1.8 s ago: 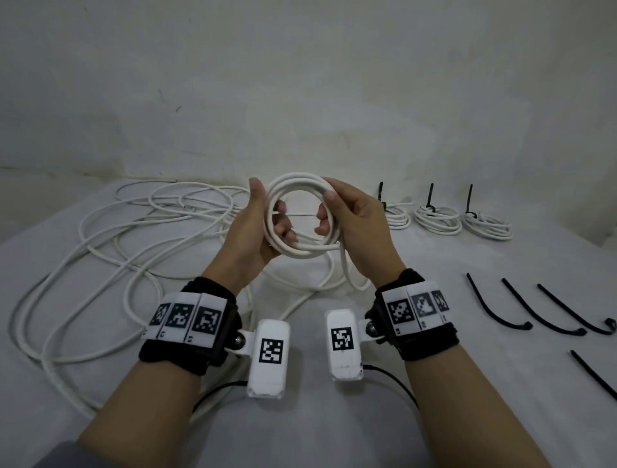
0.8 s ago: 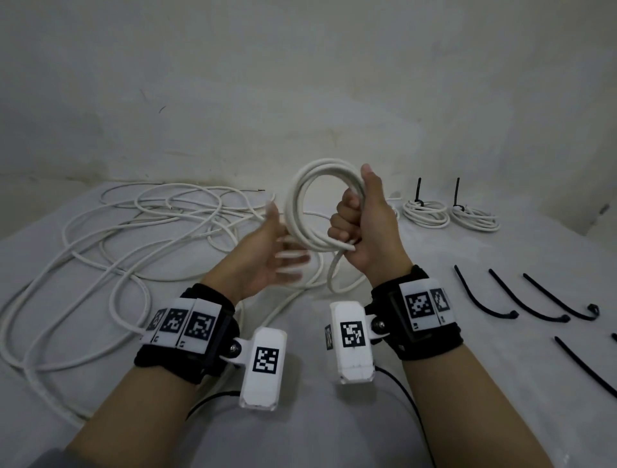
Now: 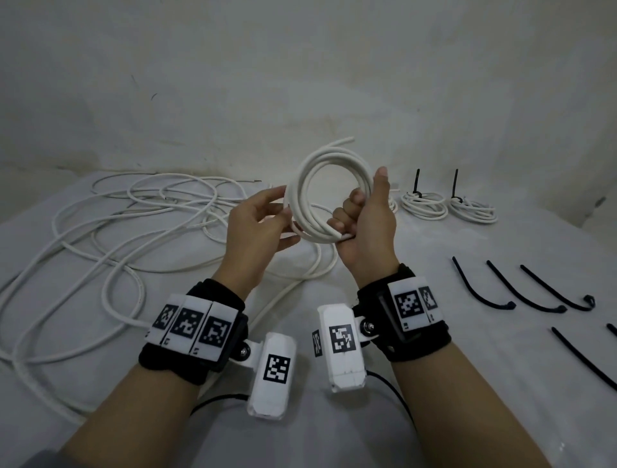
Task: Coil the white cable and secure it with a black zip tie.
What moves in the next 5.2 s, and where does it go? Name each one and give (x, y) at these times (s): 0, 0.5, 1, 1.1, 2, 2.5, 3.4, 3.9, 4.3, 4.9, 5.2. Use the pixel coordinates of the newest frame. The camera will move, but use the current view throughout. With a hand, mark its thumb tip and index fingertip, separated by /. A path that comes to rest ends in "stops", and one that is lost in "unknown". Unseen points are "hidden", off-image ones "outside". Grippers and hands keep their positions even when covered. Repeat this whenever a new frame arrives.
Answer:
white cable: (330, 195) (308, 209) (309, 209) (311, 212) (315, 222) (311, 221) (314, 224) (315, 230) (311, 230) (321, 239) (334, 252)
left hand: (290, 205)/(294, 187) (284, 188)/(297, 188) (279, 189)/(292, 181) (282, 191)/(294, 185) (293, 185)/(303, 185) (287, 188)/(305, 195) (277, 170)/(298, 200) (296, 183)/(299, 196) (287, 184)/(305, 197) (296, 191)/(311, 198) (318, 203)/(329, 212)
right hand: (380, 168)/(359, 202) (354, 176)/(337, 213) (318, 193)/(321, 173) (323, 195)/(323, 185) (320, 194)/(325, 213) (328, 176)/(315, 191) (337, 177)/(326, 188) (327, 185)/(313, 195) (326, 187)/(323, 206) (326, 215)/(323, 202) (362, 220)/(357, 225)

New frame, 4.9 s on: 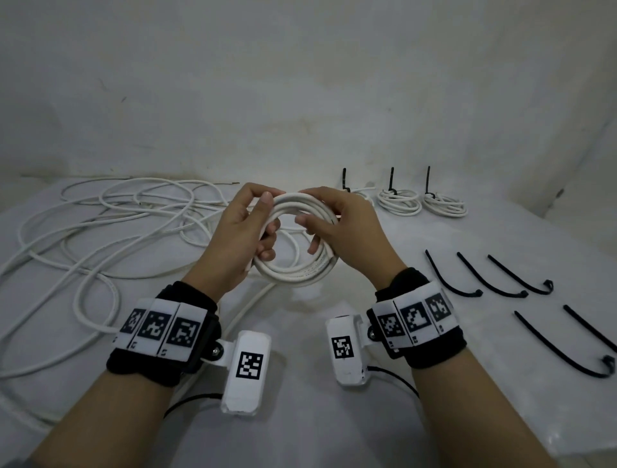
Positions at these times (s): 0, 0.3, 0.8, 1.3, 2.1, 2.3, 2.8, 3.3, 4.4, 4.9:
white cable: (295, 238) (308, 250) (310, 257) (311, 262) (312, 277) (308, 276) (303, 266) (302, 269) (307, 279) (307, 277)
black zip tie: (446, 284) (446, 284) (441, 281) (340, 184) (335, 231) (330, 229) (321, 213) (307, 217) (327, 225) (326, 232)
left hand: (269, 192)/(283, 199) (291, 204)/(301, 211) (290, 211)/(300, 217) (294, 214)/(305, 221) (323, 230)/(325, 234) (320, 240)/(326, 237) (289, 209)/(293, 236) (297, 214)/(294, 238) (318, 233)/(316, 254) (323, 237)/(325, 225)
right hand: (299, 215)/(296, 202) (334, 219)/(330, 224) (437, 286)/(451, 279) (342, 193)/(331, 205) (313, 237)/(310, 248) (309, 239)/(304, 246) (332, 196)/(345, 172) (316, 216)/(312, 199) (327, 196)/(333, 204) (320, 202)/(328, 210)

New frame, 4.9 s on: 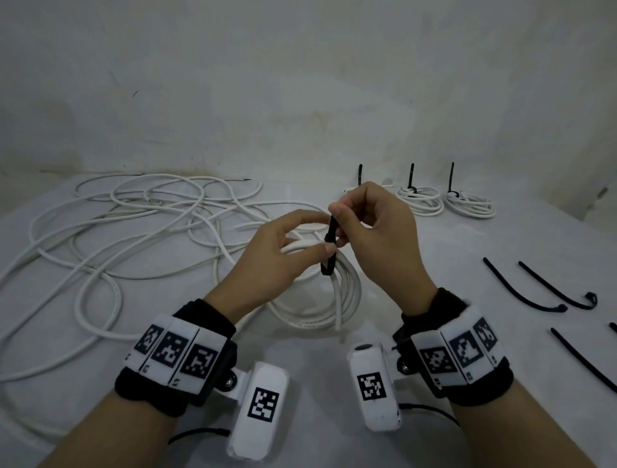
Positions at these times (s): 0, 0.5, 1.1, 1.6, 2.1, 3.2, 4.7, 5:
white cable: (314, 285) (303, 283) (315, 283) (305, 252) (321, 251) (336, 237) (328, 242) (339, 256)
black zip tie: (331, 243) (328, 232) (339, 225) (303, 191) (311, 186) (343, 170) (314, 179) (338, 191)
left hand: (333, 241)/(336, 227) (324, 239)/(334, 226) (325, 242)/(339, 229) (284, 201)/(305, 205) (281, 201)/(297, 242) (322, 258)/(323, 228) (289, 217)/(320, 224) (306, 225)/(333, 236)
right hand: (331, 202)/(339, 211) (348, 190)/(351, 198) (345, 198)/(361, 210) (306, 230)/(308, 218) (323, 211)/(319, 214) (345, 198)/(342, 205) (347, 210)/(333, 222) (337, 192)/(334, 187)

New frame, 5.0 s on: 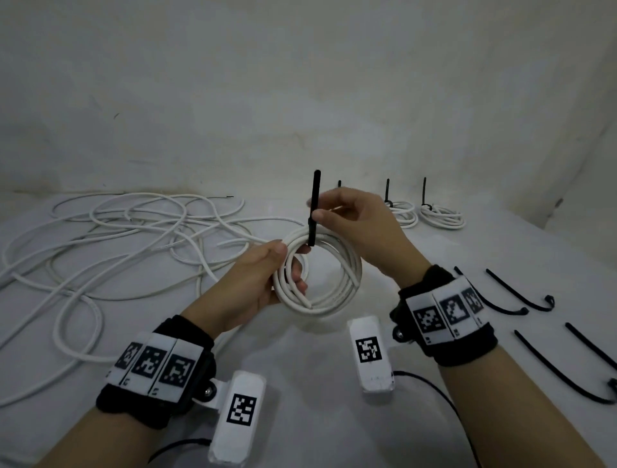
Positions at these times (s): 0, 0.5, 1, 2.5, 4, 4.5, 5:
white cable: (317, 271) (316, 268) (377, 225) (484, 220) (493, 214) stops
black zip tie: (314, 210) (311, 206) (364, 163) (477, 203) (479, 195) stops
white cable: (101, 275) (101, 275) (101, 275) (101, 275) (101, 275) (244, 225) (245, 157)
left hand: (285, 242)/(311, 253) (280, 237)/(306, 245) (342, 194)/(371, 206) (435, 251)/(436, 236) (328, 219)/(331, 221) (240, 234)/(247, 232) (247, 199)/(240, 210)
right hand: (313, 211)/(310, 207) (319, 208)/(322, 208) (395, 201)/(398, 218) (489, 214)/(503, 210) (366, 186)/(366, 191) (284, 248)/(276, 242) (288, 195)/(295, 205)

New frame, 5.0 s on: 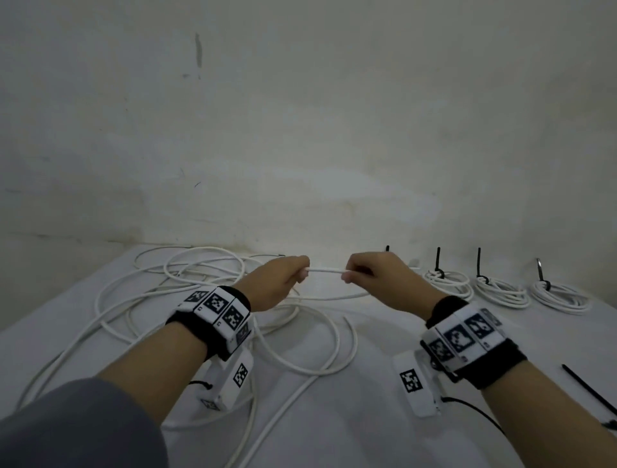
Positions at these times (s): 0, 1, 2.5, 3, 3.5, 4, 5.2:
white cable: (326, 270) (328, 243) (309, 229) (339, 271) (339, 274) (335, 273) (317, 254)
left hand: (303, 270)/(296, 281) (300, 262)/(303, 271) (260, 207)/(257, 217) (336, 245)/(339, 268) (307, 237)/(320, 269) (305, 238)/(313, 255) (292, 230)/(302, 246)
right hand: (343, 272)/(349, 281) (351, 257)/(339, 282) (367, 307)/(356, 312) (336, 263)/(349, 257) (328, 234)/(353, 258) (326, 225)/(340, 251) (349, 318)/(322, 319)

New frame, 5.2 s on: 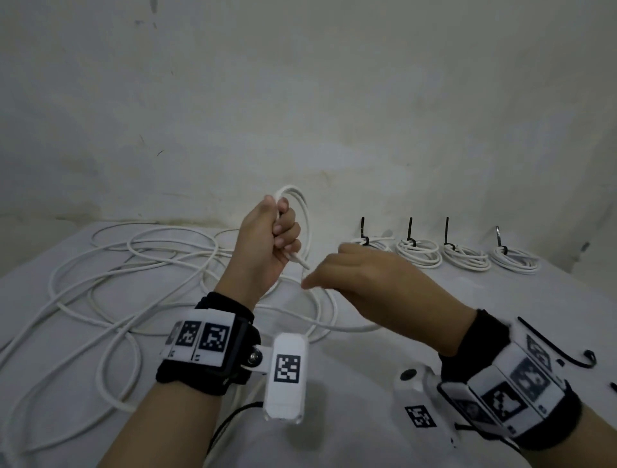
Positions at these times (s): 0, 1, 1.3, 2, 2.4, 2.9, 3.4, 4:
white cable: (294, 227) (332, 253) (335, 261) (333, 257) (356, 235) (363, 228) (358, 224) (319, 251)
left hand: (272, 195)/(284, 210) (311, 211)/(316, 234) (314, 221)/(314, 238) (309, 215)/(313, 238) (342, 239)/(344, 269) (320, 248)/(317, 253) (282, 221)/(294, 219) (285, 218)/(298, 216)
right hand: (335, 281)/(308, 283) (352, 207)/(327, 231) (347, 215)/(330, 234) (343, 202)/(344, 235) (382, 191)/(394, 222) (401, 195)/(399, 223) (398, 198)/(393, 225) (348, 206)/(355, 235)

